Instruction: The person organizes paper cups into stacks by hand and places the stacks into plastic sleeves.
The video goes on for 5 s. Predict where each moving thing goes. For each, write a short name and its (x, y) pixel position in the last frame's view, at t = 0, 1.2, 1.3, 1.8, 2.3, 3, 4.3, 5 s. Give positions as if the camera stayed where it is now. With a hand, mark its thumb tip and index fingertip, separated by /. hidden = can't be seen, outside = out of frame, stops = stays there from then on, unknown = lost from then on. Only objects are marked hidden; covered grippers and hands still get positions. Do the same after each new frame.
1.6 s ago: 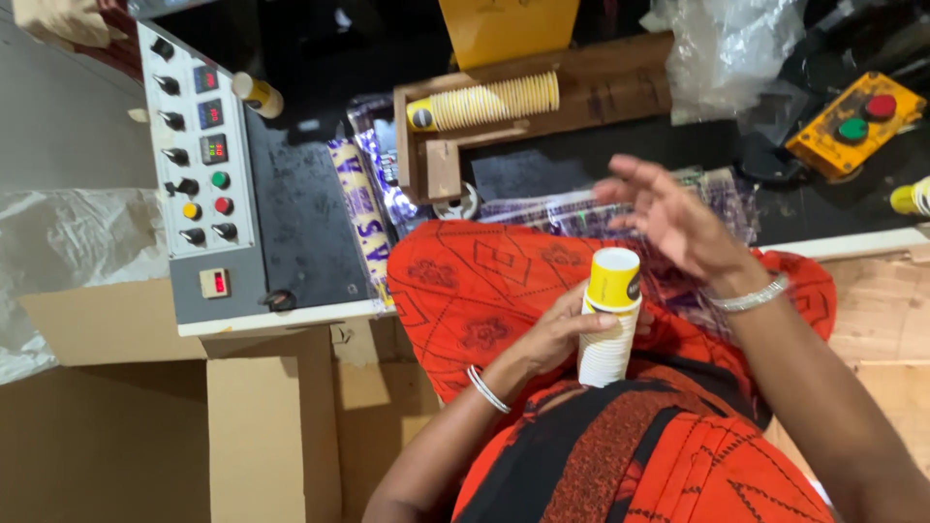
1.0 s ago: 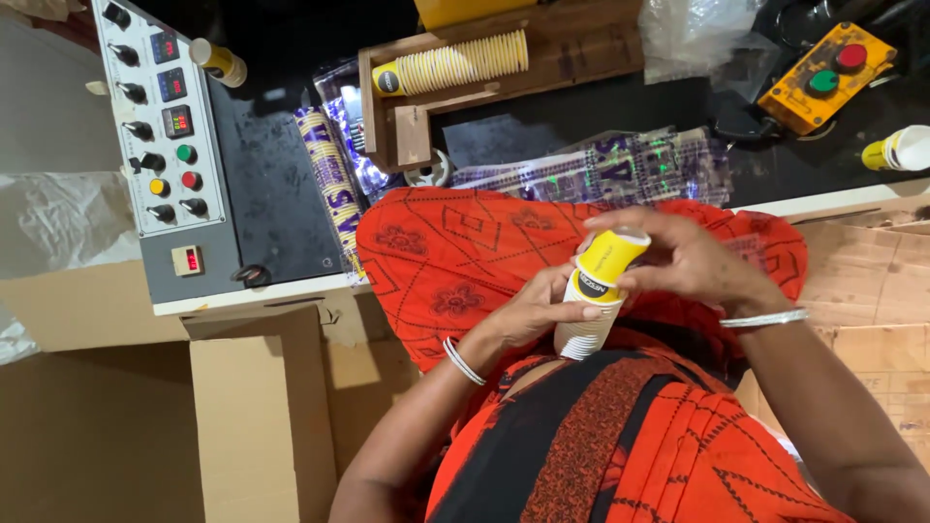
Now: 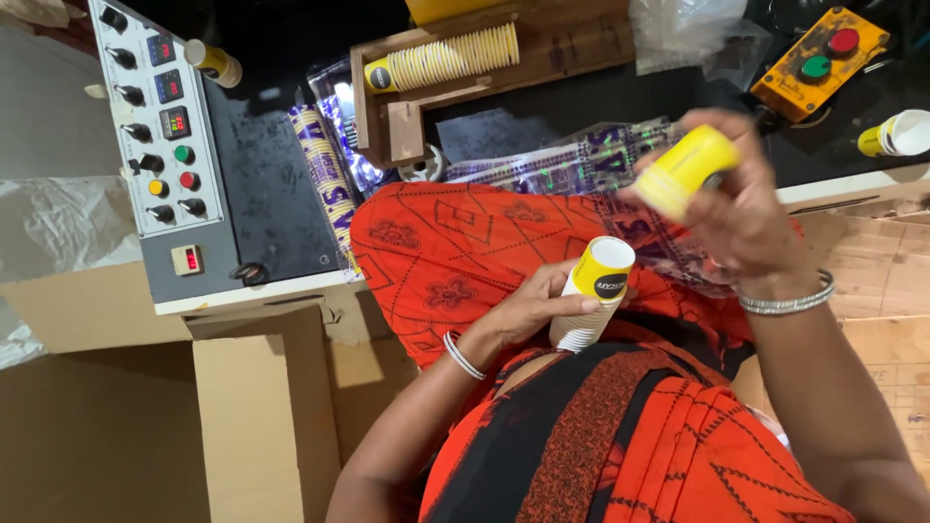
short stack of yellow paper cups: (593, 292) (587, 294) (585, 300) (590, 301) (593, 296) (590, 300) (589, 249) (578, 247)
medium stack of yellow paper cups: (686, 171) (610, 240) (627, 218) (646, 207) (669, 190) (688, 185) (725, 201) (831, 142)
left hand: (597, 308)/(614, 276) (593, 311)/(612, 286) (592, 306)/(618, 280) (594, 319)/(614, 283) (594, 321)/(611, 284) (597, 327)/(612, 296) (614, 273)/(585, 199) (598, 279)/(564, 219)
right hand: (698, 189)/(700, 109) (618, 281)/(613, 194) (610, 288)/(602, 207) (623, 267)/(643, 183) (649, 252)/(673, 152) (665, 247)/(709, 140) (636, 237)/(820, 163) (761, 172)/outside

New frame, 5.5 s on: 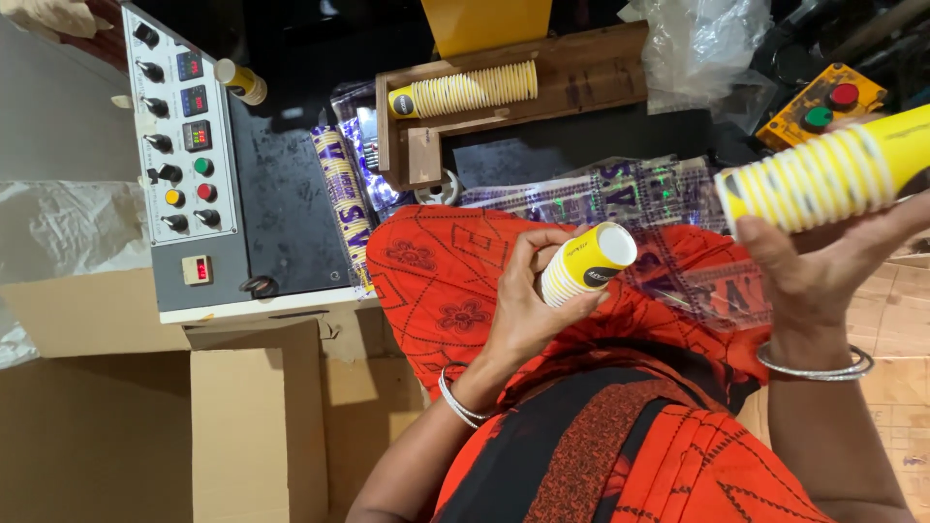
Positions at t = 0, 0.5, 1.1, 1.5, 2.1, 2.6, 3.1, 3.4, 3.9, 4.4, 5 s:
short stack of yellow paper cups: (584, 264) (585, 276) (565, 251) (556, 246) (545, 228) (564, 244) (575, 254) (580, 258) (585, 252) (595, 247) (622, 238)
medium stack of yellow paper cups: (828, 174) (758, 176) (752, 103) (616, 99) (580, 77) stops
small bunch of yellow paper cups: hidden hidden hidden hidden hidden (713, 137) (723, 162) (712, 173) (627, 243) (657, 235) (670, 237)
left hand: (603, 294)/(566, 239) (596, 309)/(577, 247) (582, 272)/(549, 220) (568, 269)/(538, 219) (556, 255)/(524, 200) (575, 270)/(538, 210) (589, 287)/(546, 214) (590, 291)/(550, 212) (549, 258)/(523, 193) (571, 245)/(584, 235) (585, 243)/(602, 228)
right hand: (759, 221)/(912, 153) (716, 238)/(855, 154) (686, 174)/(833, 90) (658, 125)/(615, 68) (583, 126)/(628, 64) (727, 143)/(739, 96) (735, 177)/(741, 116) (718, 183)/(738, 114) (584, 287)/(625, 197) (620, 271)/(668, 200) (620, 273)/(680, 185)

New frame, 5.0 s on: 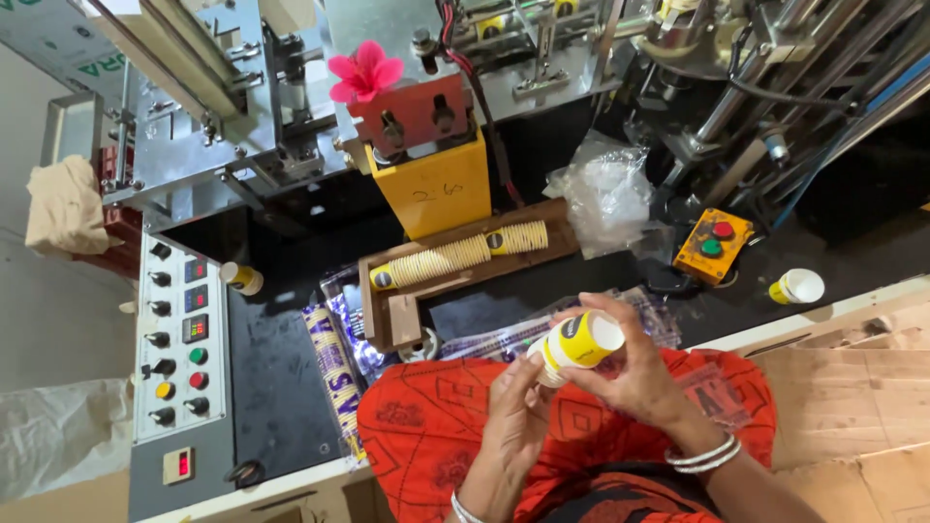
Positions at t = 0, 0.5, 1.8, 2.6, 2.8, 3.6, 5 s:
short stack of yellow paper cups: (567, 349) (563, 341) (516, 290) (459, 301) (461, 294) (437, 295) (448, 299)
long stack of yellow paper cups: (430, 263) (430, 263) (430, 263) (430, 263) (430, 263) (450, 247) (448, 258)
small bunch of yellow paper cups: (590, 337) (636, 294) hidden hidden hidden hidden hidden
left hand: (536, 355)/(548, 342) (530, 345)/(545, 337) (464, 328)/(467, 320) (447, 277)/(450, 273) (457, 272)/(459, 261) (480, 264)/(502, 225) (466, 309)/(479, 281)
right hand: (563, 372)/(584, 299) (614, 316)/(652, 254) (518, 299)/(510, 262) (533, 242)/(543, 228) (538, 241)/(546, 229) (558, 236)/(560, 234) (506, 299)/(537, 269)

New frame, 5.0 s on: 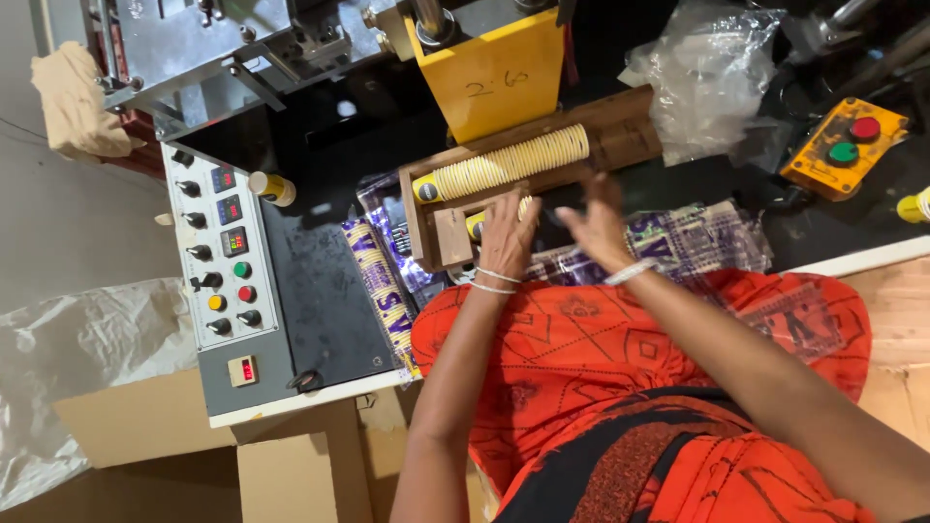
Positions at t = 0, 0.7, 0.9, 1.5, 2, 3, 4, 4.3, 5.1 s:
short stack of yellow paper cups: (497, 219) (506, 239) stops
long stack of yellow paper cups: (501, 164) (501, 164) (501, 164) (501, 164) (501, 164) (501, 164) (516, 169) (566, 199) (656, 369)
clear plastic sleeve with purple print: (777, 317) (649, 319) (634, 328) (670, 254) (647, 280) (606, 267) (542, 211) (550, 236) (545, 287)
left hand: (517, 228)/(534, 196) (614, 263)/(617, 257) (610, 280)/(600, 282) (556, 287)/(558, 273) (636, 291)/(633, 259) (509, 284)/(509, 289) (473, 192)/(465, 204) (462, 181)/(454, 188) (573, 223)/(569, 228)
right hand: (562, 210)/(602, 172) (649, 250)/(654, 243) (634, 274)/(648, 246) (813, 235)/(827, 242) (694, 271)/(714, 267) (628, 193)/(638, 155) (588, 186)/(599, 138) (654, 223)/(605, 231) (631, 302)/(593, 280)

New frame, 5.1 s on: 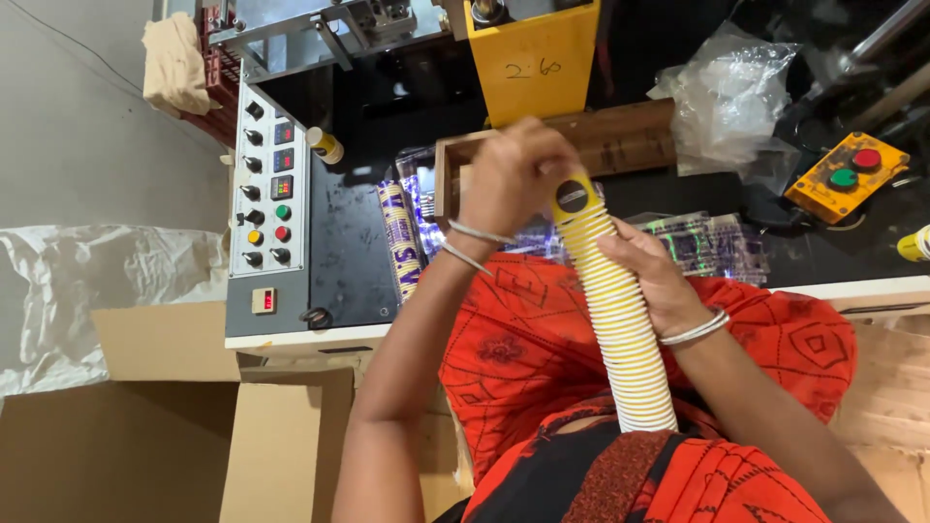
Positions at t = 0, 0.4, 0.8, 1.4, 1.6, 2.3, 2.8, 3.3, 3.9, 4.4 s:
long stack of yellow paper cups: (618, 305) (627, 293) (627, 340) (563, 182) (670, 324) (784, 341) outside (699, 323) (649, 261) (588, 322)
clear plastic sleeve with purple print: (535, 218) (567, 172) (625, 313) (653, 254) (676, 295) (806, 325) outside (699, 315) (654, 257) (593, 315)
left hand: (564, 154)/(560, 156) (626, 302)/(623, 297) (621, 427)/(624, 423) (676, 218)/(665, 207) (607, 202)/(640, 180) (662, 298)/(687, 301) (650, 95)/(666, 155) (729, 280)/(728, 270) (639, 259)/(617, 251) (576, 251)/(571, 241)
right hand: (603, 237)/(577, 226) (636, 278)/(647, 233) (686, 422)/(686, 429) (711, 260)/(694, 243) (760, 224)/(753, 228) (799, 262)/(806, 244) (791, 139)/(798, 127) (727, 211)/(725, 195) (640, 288)/(662, 231) (602, 275)/(611, 235)

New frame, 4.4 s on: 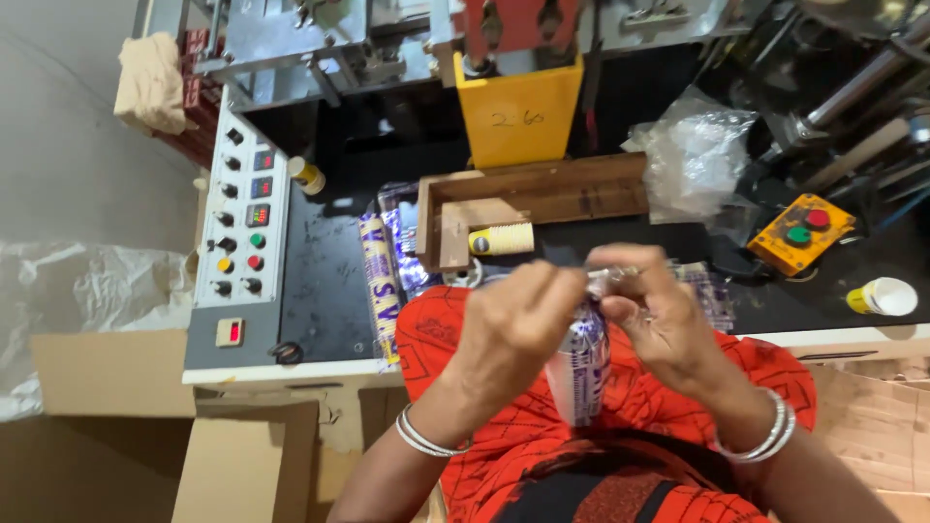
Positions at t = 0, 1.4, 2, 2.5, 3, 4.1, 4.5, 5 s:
short stack of yellow paper cups: (501, 240) (505, 199) (456, 198) stops
long stack of yellow paper cups: (578, 360) (354, 293) (214, 421) hidden hidden hidden hidden hidden
clear plastic sleeve with purple print: (581, 353) (354, 293) (214, 421) hidden hidden hidden hidden hidden
printed sleeve pack of cups: (379, 286) (378, 273) (251, 412) hidden hidden hidden hidden hidden
clear plastic sleeve with purple print: hidden hidden hidden hidden (605, 286) (587, 288) (591, 283) (579, 306)
left hand: (566, 291)/(562, 282) (406, 305)/(340, 278) (307, 446)/(234, 441) (401, 279)/(388, 265) (562, 284)/(551, 268) (578, 275)/(574, 274) (556, 282)/(559, 279) (560, 290)/(583, 278)
right hand: (590, 314)/(598, 277) (530, 219)/(550, 212) (529, 258)/(551, 227) (633, 303)/(676, 275) (625, 312)/(626, 316) (594, 278)/(598, 258) (622, 261)/(622, 263) (581, 312)/(561, 255)

